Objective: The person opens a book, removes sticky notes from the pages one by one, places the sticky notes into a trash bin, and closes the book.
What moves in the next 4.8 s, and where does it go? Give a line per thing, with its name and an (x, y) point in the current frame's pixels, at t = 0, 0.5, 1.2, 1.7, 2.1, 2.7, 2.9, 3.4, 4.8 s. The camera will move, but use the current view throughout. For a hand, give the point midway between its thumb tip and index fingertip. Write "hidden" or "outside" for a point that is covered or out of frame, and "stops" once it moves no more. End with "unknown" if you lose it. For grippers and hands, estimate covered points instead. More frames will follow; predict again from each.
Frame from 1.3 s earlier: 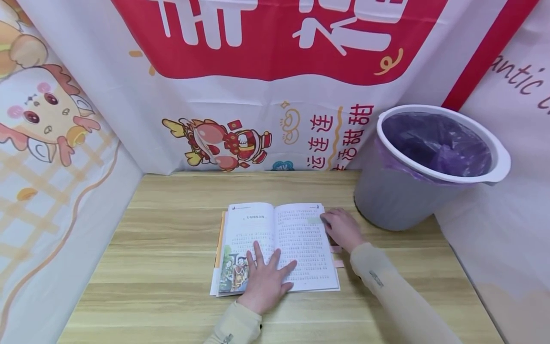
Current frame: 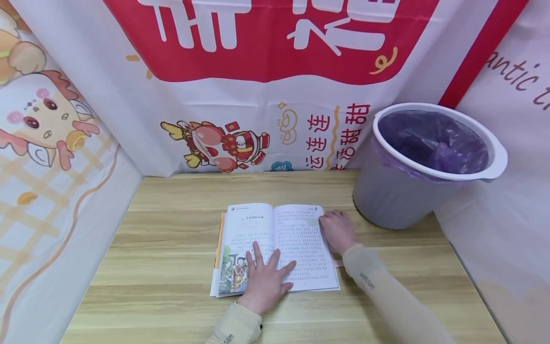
narrow green sticky note: (315, 222) (315, 222) (317, 221) (319, 219) (319, 216) (344, 226) (350, 237) (373, 237) (434, 163)
right hand: (320, 224) (321, 227) (320, 227) (319, 216) (321, 213) (340, 225) (347, 237) (374, 241) (444, 169)

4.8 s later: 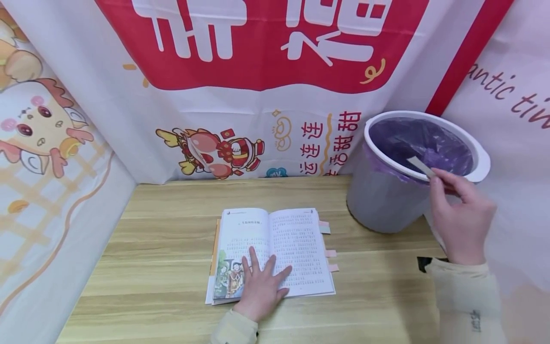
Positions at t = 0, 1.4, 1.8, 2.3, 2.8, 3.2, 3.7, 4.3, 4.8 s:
right hand: (431, 172) (417, 141) (413, 179) (364, 247) (336, 280) (329, 279) (324, 274) (325, 270) (329, 263)

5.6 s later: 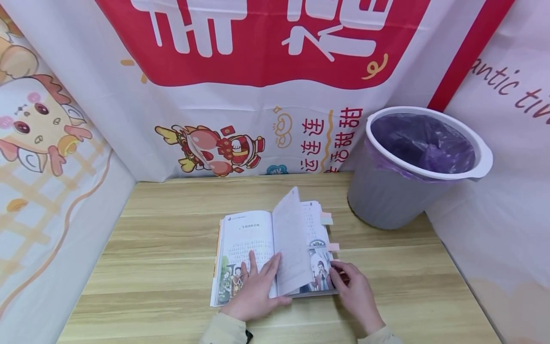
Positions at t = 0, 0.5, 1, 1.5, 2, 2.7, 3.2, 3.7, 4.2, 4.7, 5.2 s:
right hand: (326, 265) (323, 268) (309, 266) (305, 270) (304, 275) (306, 276) (302, 267) (287, 259) stops

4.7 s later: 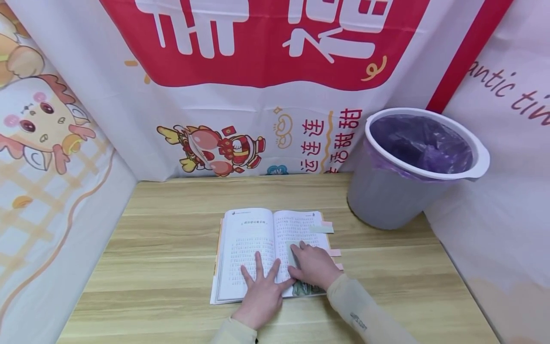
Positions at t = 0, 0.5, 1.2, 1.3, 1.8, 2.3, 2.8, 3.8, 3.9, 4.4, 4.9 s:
large green square sticky note: (296, 254) (295, 254) (296, 247) (298, 246) (314, 236) (328, 236) (346, 251) (385, 252) (389, 249) (414, 228) (454, 181)
right hand: (286, 255) (288, 256) (295, 247) (297, 245) (312, 233) (329, 233) (343, 244) (384, 249) (389, 248) (413, 231) (453, 182)

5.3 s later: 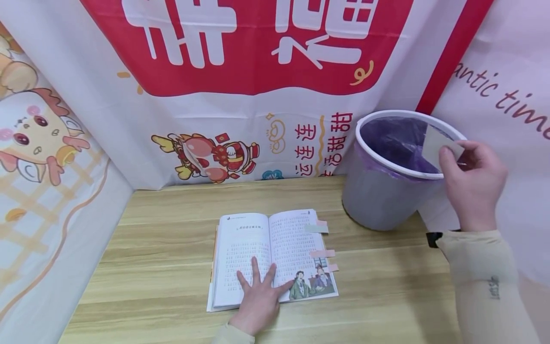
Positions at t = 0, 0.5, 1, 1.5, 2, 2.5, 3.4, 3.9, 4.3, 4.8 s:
large green square sticky note: (440, 148) (421, 140) hidden hidden hidden hidden hidden hidden hidden hidden
right hand: (440, 145) (421, 138) (411, 140) (409, 142) (408, 144) (415, 146) (408, 203) (382, 230) (362, 244) (347, 251)

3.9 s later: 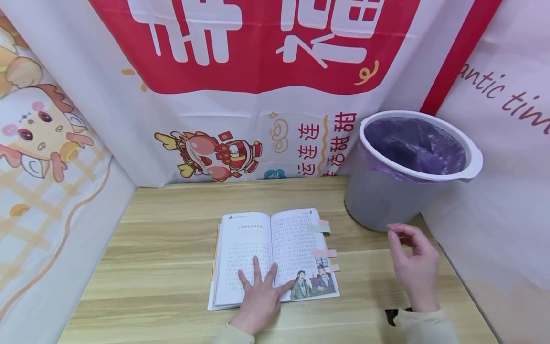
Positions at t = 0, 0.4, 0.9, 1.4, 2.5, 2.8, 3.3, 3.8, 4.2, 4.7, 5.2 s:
narrow pink sticky note: (324, 253) (324, 253) (324, 253) (324, 253) (324, 253) (322, 252) (318, 257) (316, 258) (316, 255) (326, 255) (366, 220)
right hand: (386, 230) (365, 245) (350, 252) (341, 258) (326, 251) (321, 255) (318, 259) (318, 262) (318, 260) (324, 256) (372, 214)

